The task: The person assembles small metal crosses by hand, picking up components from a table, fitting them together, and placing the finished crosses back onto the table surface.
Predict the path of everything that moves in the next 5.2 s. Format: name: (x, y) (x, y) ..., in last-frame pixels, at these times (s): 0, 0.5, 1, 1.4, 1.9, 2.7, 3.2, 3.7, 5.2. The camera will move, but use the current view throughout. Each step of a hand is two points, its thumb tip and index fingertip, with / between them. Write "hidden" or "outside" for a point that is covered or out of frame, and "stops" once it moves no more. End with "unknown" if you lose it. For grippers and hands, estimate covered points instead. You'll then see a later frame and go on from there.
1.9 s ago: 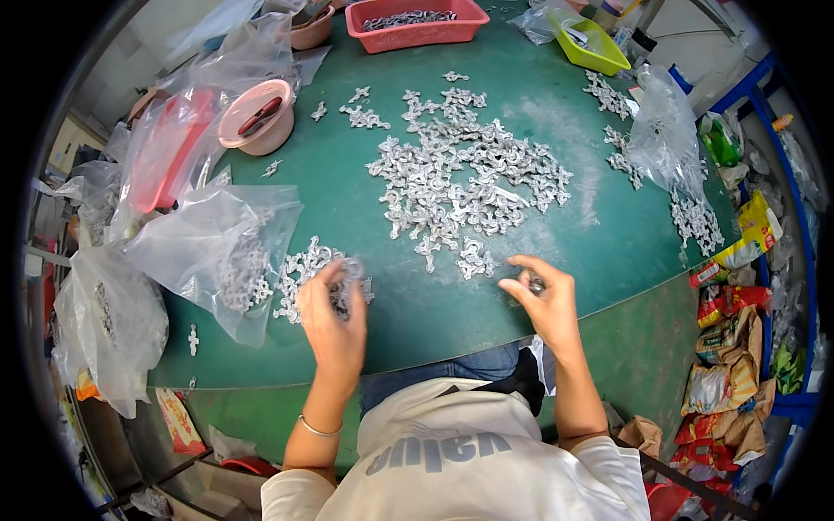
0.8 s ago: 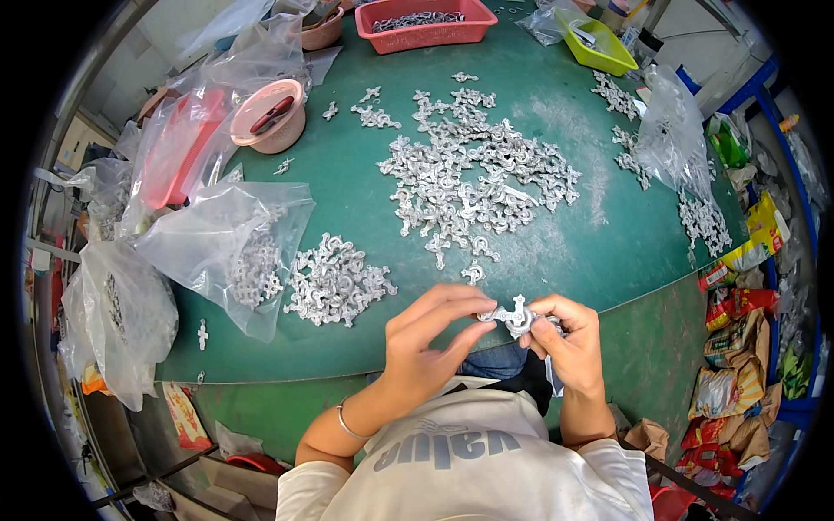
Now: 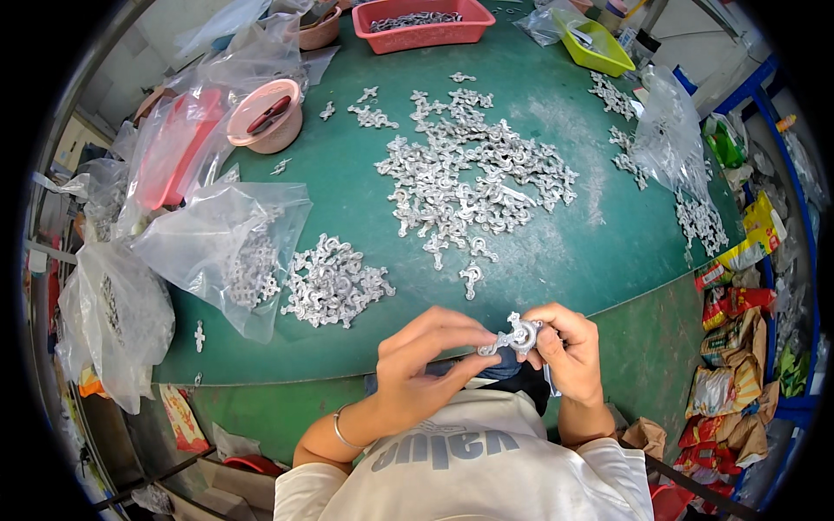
small silver metal cross: (515, 337) (520, 344) (516, 334) (522, 341) (536, 348) (540, 300) (600, 102) hidden hidden
small silver metal cross: hidden hidden hidden hidden hidden hidden hidden (547, 155) (531, 312)
left hand: (492, 355)/(488, 336) (494, 374)/(491, 347) (480, 344)/(489, 335) (499, 373)/(501, 352) (516, 391)/(529, 376) (505, 340)/(510, 313) (475, 285)/(477, 262) (482, 295)/(490, 260) (506, 321)/(516, 296)
right hand: (536, 329)/(516, 324) (542, 325)/(522, 340) (539, 317)/(528, 341) (540, 319)/(528, 331) (552, 321)/(534, 328) (558, 278)/(546, 282) (613, 115)/(608, 116) (553, 161)/(554, 147) (537, 324)/(546, 298)

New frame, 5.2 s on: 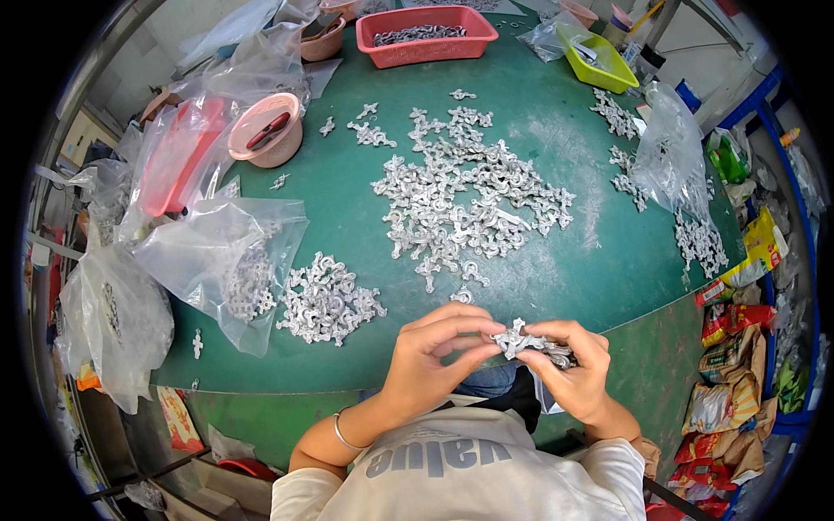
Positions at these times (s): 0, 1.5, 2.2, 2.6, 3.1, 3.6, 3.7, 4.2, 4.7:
handful of small metal parts: (559, 354) (548, 366) (545, 379) (551, 372) (552, 372) (554, 367) (554, 367) (551, 372) (547, 376)
left hand: (490, 349)/(501, 326) (494, 327)/(498, 340) (504, 321)/(502, 345) (509, 342)/(520, 339) (512, 362)/(528, 339) (513, 356)/(526, 336) (512, 357)/(527, 337) (509, 356)/(523, 344) (503, 341)/(518, 353)
right hand: (522, 353)/(532, 328) (515, 385)/(525, 371) (502, 406)/(526, 382) (510, 388)/(531, 375) (523, 377)/(537, 374) (534, 369)/(542, 371) (536, 368)/(541, 372) (545, 364)/(536, 373) (519, 388)/(532, 380)

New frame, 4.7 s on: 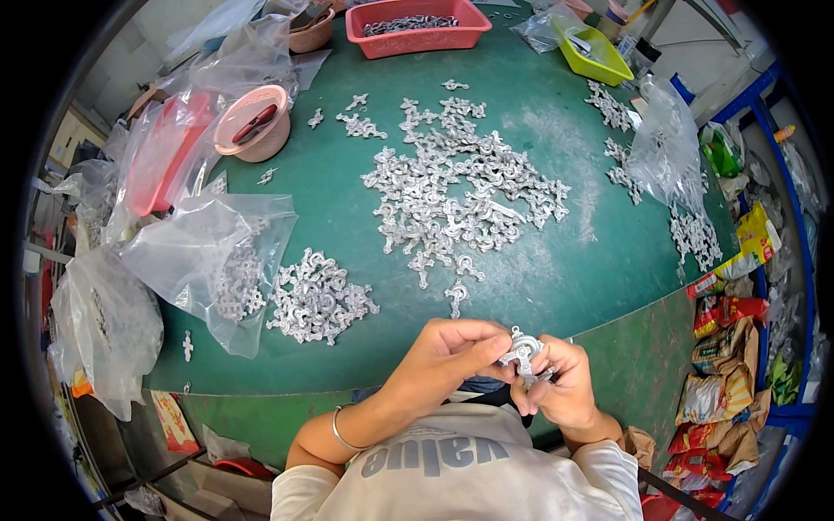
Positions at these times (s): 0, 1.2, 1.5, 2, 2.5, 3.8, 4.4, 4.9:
small silver metal cross: (521, 352) (515, 343) (554, 303) (512, 219) hidden hidden hidden hidden
small silver metal cross: hidden hidden hidden hidden (530, 232) (500, 336) (502, 342) (499, 344)
handful of small metal parts: (546, 374) (539, 355) (555, 319) (555, 279) (554, 249) (540, 334) (540, 338) (538, 342)
left hand: (501, 339)/(517, 351) (498, 340)/(507, 336) (484, 325)/(489, 314) (473, 325)/(479, 319) (468, 317)/(475, 309) (478, 342)/(492, 317) (479, 350)/(495, 323) (477, 350)/(492, 324)
right hand: (518, 386)/(531, 377) (508, 355)/(509, 322) (571, 287)/(548, 281) (520, 230)/(520, 216) (528, 239)/(526, 237) (522, 336)/(507, 349) (526, 335)/(508, 352) (529, 343)/(499, 359)

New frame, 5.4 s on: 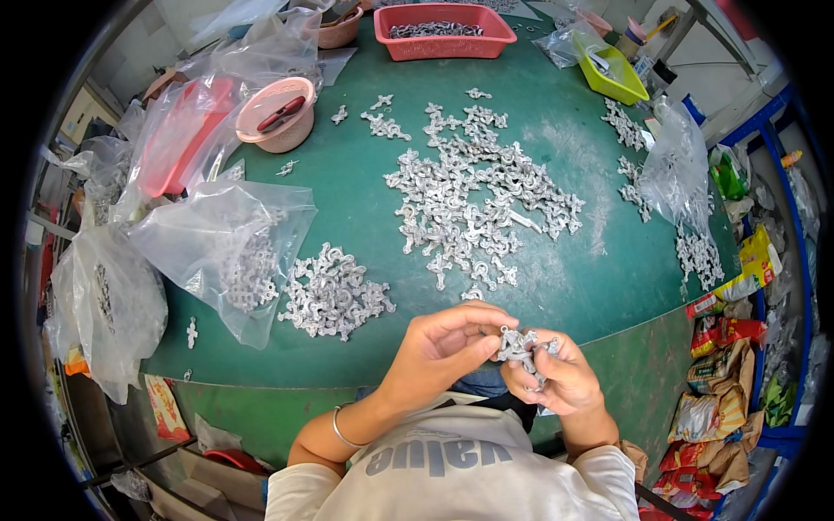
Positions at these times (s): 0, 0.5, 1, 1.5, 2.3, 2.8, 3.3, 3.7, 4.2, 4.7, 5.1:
small silver metal cross: (516, 346) (516, 347) (515, 342) (515, 343) (513, 353) (515, 358) (516, 358) (506, 349) (342, 273) hidden hidden
small silver metal cross: hidden hidden hidden hidden hidden hidden hidden (505, 275) (513, 276) (505, 332) (516, 347)
handful of small metal parts: (553, 346) (550, 347) (560, 364) (562, 370) (554, 362) (551, 373) (554, 372) (544, 370) (546, 353) (548, 337) (558, 353)
left hand: (496, 348)/(513, 326) (497, 347)/(511, 329) (495, 355)/(506, 326) (496, 349)/(508, 327) (495, 333)/(506, 340) (500, 334)/(515, 346) (500, 330)/(513, 346) (485, 316)/(501, 332) (349, 280)/(344, 267) (478, 344)/(488, 313) (484, 354)/(489, 343)
right hand: (546, 346)/(511, 360) (544, 342)/(511, 362) (512, 361)/(528, 341) (515, 366)/(533, 344) (539, 354)/(514, 377) (531, 371)/(507, 377) (541, 375)/(507, 369) (533, 365)/(508, 370) (515, 286)/(523, 270) (521, 331)/(514, 338) (531, 337)/(524, 354)

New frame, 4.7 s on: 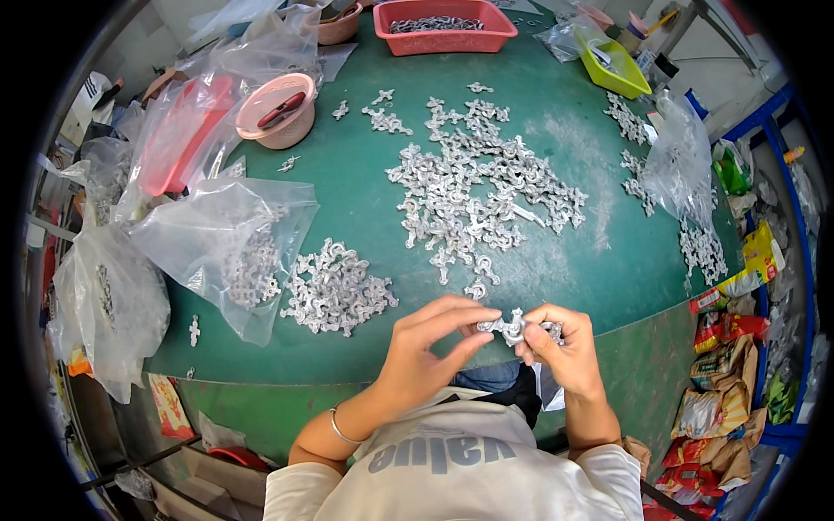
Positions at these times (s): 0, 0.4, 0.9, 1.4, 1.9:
small silver metal cross: (509, 327) (520, 342) (520, 343) (523, 353) (681, 252)
handful of small metal parts: (553, 332) (562, 348) (564, 348) (567, 361) hidden
left hand: (482, 339)/(492, 308) (488, 349)/(493, 338) (485, 343)/(492, 347) (487, 354)/(494, 356) (474, 331)/(480, 314)
right hand: (525, 325)/(518, 332) (536, 332)/(528, 349) (539, 329)/(532, 353) (539, 339)/(534, 354) (685, 253)/(673, 265)

